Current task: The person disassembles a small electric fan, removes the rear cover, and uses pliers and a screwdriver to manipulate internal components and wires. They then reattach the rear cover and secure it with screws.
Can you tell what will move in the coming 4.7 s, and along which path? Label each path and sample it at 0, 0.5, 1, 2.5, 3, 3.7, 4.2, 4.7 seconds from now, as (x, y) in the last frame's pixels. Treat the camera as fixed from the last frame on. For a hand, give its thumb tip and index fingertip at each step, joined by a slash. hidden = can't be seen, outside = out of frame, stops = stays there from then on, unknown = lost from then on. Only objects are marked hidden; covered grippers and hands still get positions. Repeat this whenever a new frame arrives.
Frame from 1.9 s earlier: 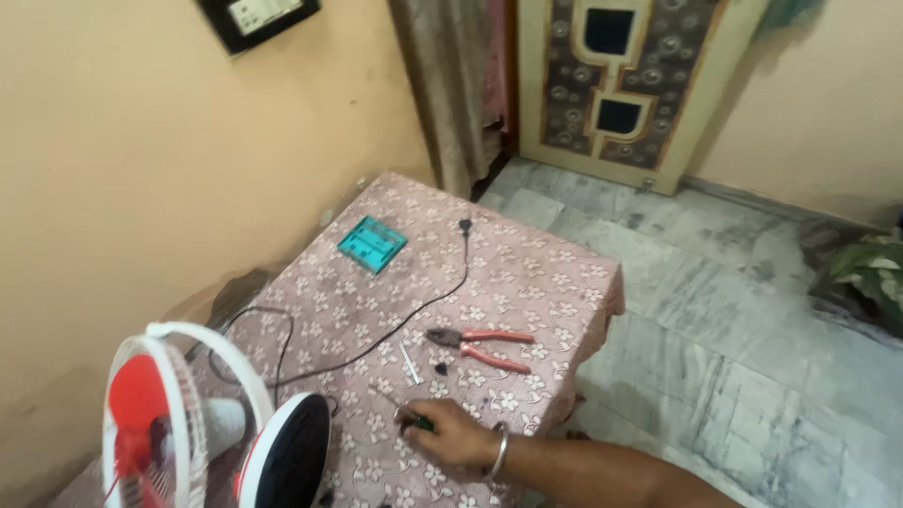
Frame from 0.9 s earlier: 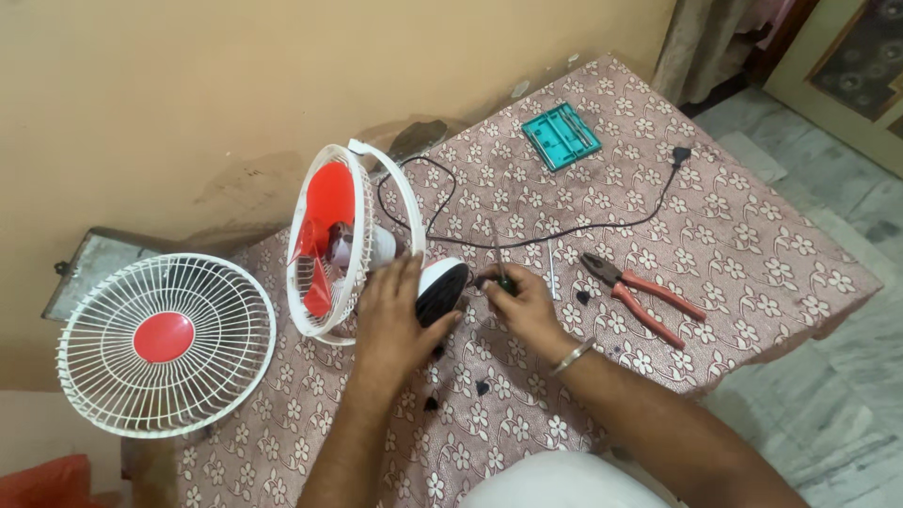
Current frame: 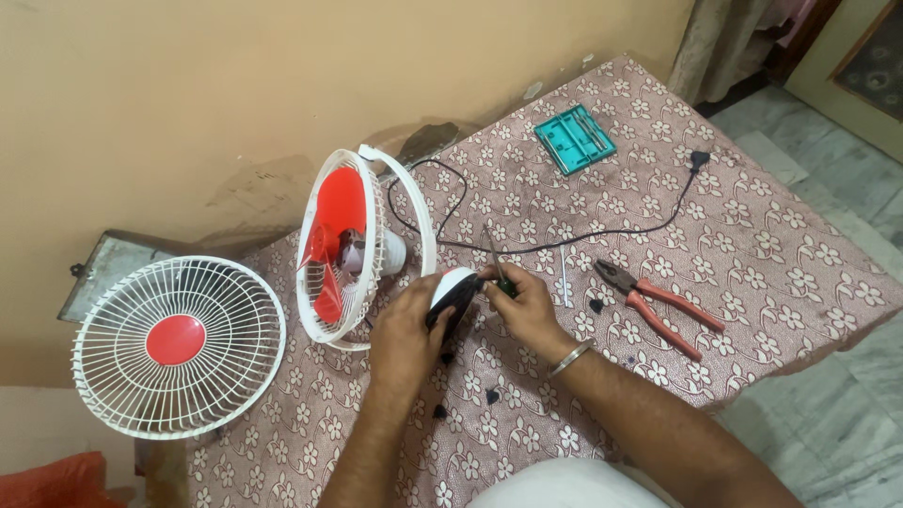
green-handled screwdriver: (502, 278) (501, 282) (496, 283) (536, 336) (530, 327) stops
left hand: (451, 310)/(436, 271) (455, 312)/(439, 275) (454, 310)/(439, 272) (473, 289)/(476, 282) (471, 286)/(481, 274) stops
right hand: (485, 288)/(481, 277) (485, 286)/(482, 277) (482, 289)/(478, 277) (542, 354)/(539, 334) (534, 346)/(533, 323) stops

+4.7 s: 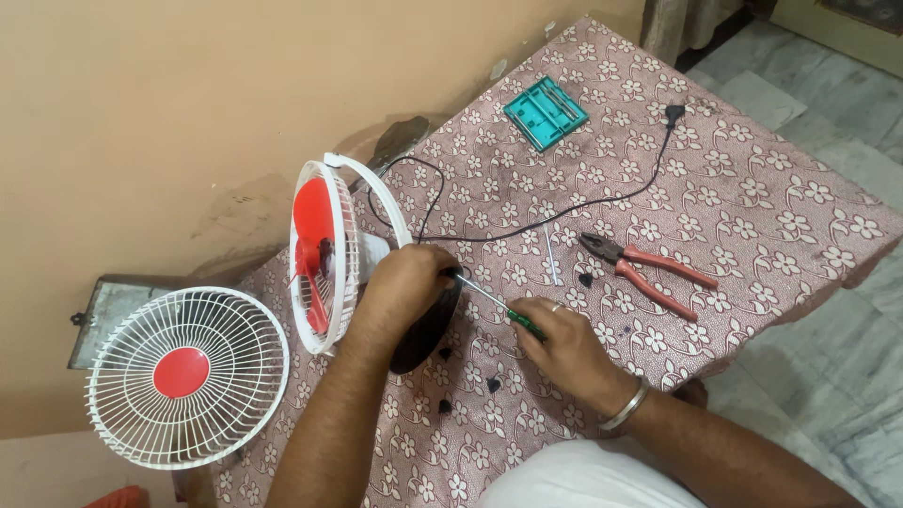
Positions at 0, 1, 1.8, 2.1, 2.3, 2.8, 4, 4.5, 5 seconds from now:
green-handled screwdriver: (511, 313) (512, 304) (507, 312) (506, 307) (513, 304) (508, 307) (495, 309) (493, 307) (491, 294)
left hand: (449, 280)/(456, 269) (445, 287)/(459, 261) (435, 280)/(451, 267) (434, 281)/(452, 267) (436, 280)/(451, 268) (437, 282)/(455, 266) (443, 283)/(456, 270) (441, 284)/(454, 270) (425, 298)/(427, 261)
right hand: (516, 328)/(510, 306) (517, 318)/(520, 304) (507, 323)/(512, 312) (507, 317)/(508, 306) (513, 320)/(516, 303) (513, 320)/(517, 301) (500, 319)/(499, 313) (497, 317)/(497, 311) (505, 314)/(499, 298)

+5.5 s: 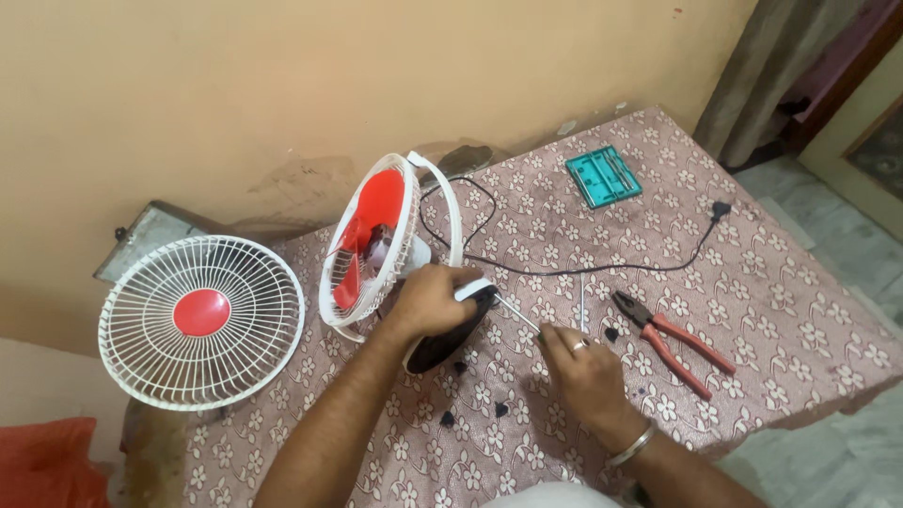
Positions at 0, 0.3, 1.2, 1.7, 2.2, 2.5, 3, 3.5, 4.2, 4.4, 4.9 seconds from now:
green-handled screwdriver: (536, 329) (536, 340) (533, 325) (536, 323) (539, 326) (539, 334) (538, 330) (538, 330) (540, 360) stops
left hand: (467, 306)/(478, 274) (470, 304)/(479, 275) (472, 303)/(483, 280) (473, 301)/(478, 275) (473, 299)/(478, 273) (475, 299)/(479, 275) (478, 297)/(481, 271) (481, 297)/(483, 275) (437, 425)/(424, 395) (456, 439)/(448, 419) (434, 387)/(387, 358)
right hand: (538, 343)/(540, 323) (526, 351)/(530, 333) (539, 334)/(542, 333) (538, 335)/(539, 324) (536, 337)/(543, 334) (534, 338)/(540, 331) (535, 331)/(534, 331) (536, 332)/(533, 330) (520, 414)/(514, 389) (504, 442)/(487, 429) (504, 406)/(494, 396)

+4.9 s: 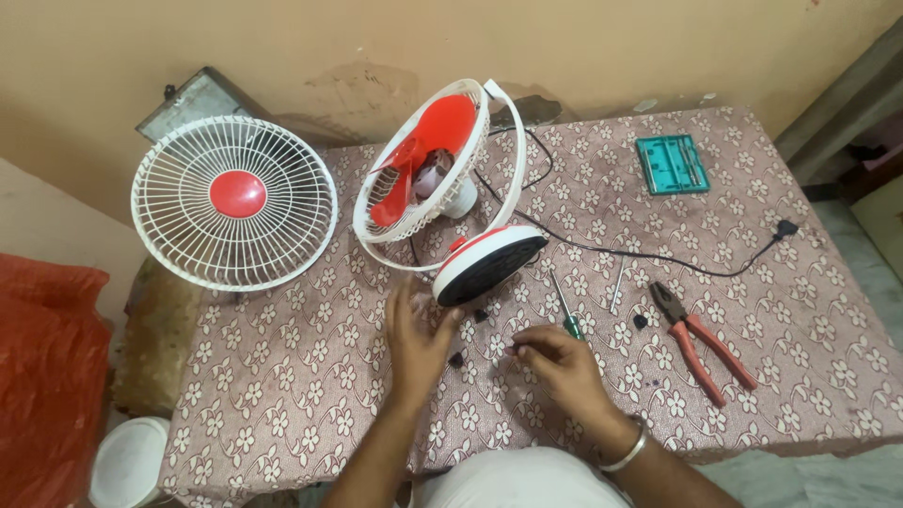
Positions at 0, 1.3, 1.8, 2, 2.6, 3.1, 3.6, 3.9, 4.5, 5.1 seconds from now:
green-handled screwdriver: (569, 317) (569, 317) (569, 317) (569, 317) (560, 317) (567, 336) (521, 331) (524, 329) (526, 326) (530, 322)
white and red table fan: (447, 198) (449, 191) (446, 193) (444, 191) (443, 193) (447, 188) (452, 183) (454, 182) (456, 181) (462, 181)
small black rubber foot: (514, 349) (465, 278) (464, 288) hidden hidden hidden hidden hidden hidden hidden
left hand: (458, 313)/(421, 274) (465, 287)/(455, 246) (471, 296)/(447, 255) (467, 292)/(458, 276) (463, 290)/(470, 273) (477, 292)/(477, 272) (479, 293)/(477, 271) (479, 292)/(476, 271) (478, 287)/(474, 269) (474, 276)/(479, 262)
right hand: (520, 351)/(511, 340) (478, 280)/(473, 268) (475, 289)/(476, 279) (473, 290)/(475, 282) (539, 324)/(549, 301) (575, 360)/(579, 343) (532, 358)/(535, 335) (532, 356)/(543, 334) (547, 339)/(533, 337) (534, 347)/(545, 325)

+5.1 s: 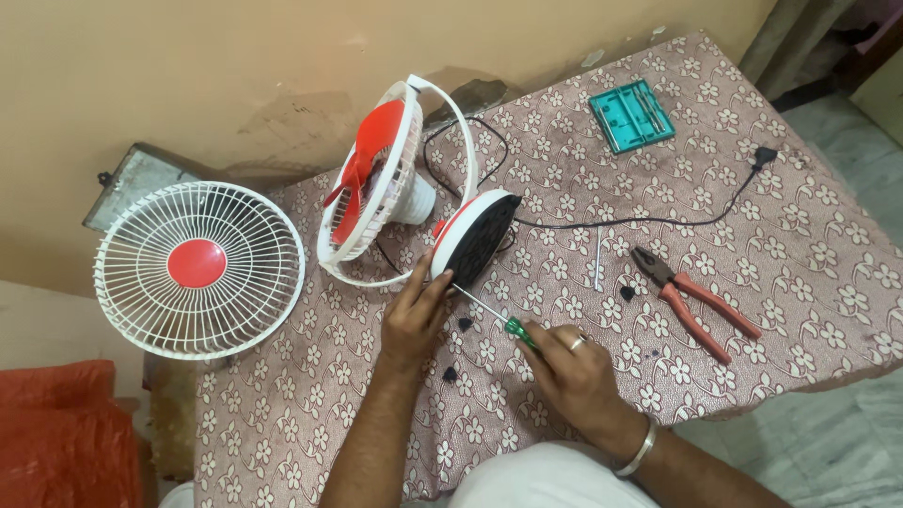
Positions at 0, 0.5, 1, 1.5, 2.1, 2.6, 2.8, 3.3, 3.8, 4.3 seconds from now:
white and red table fan: (409, 195) (409, 193) (408, 197) (405, 197) (398, 202) (393, 202) (390, 198) (384, 202) stops
left hand: (449, 286)/(448, 272) (452, 285)/(449, 269) (451, 285)/(447, 269) (445, 282)/(435, 264) stops
right hand: (520, 348)/(525, 323) (521, 344)/(524, 320) (524, 349)/(521, 327) (520, 341)/(521, 323) (518, 335)/(518, 335) (511, 331)/(515, 316) (516, 320)/(519, 317) (511, 323)/(508, 309) (510, 326)/(512, 309) (509, 329)/(515, 319)

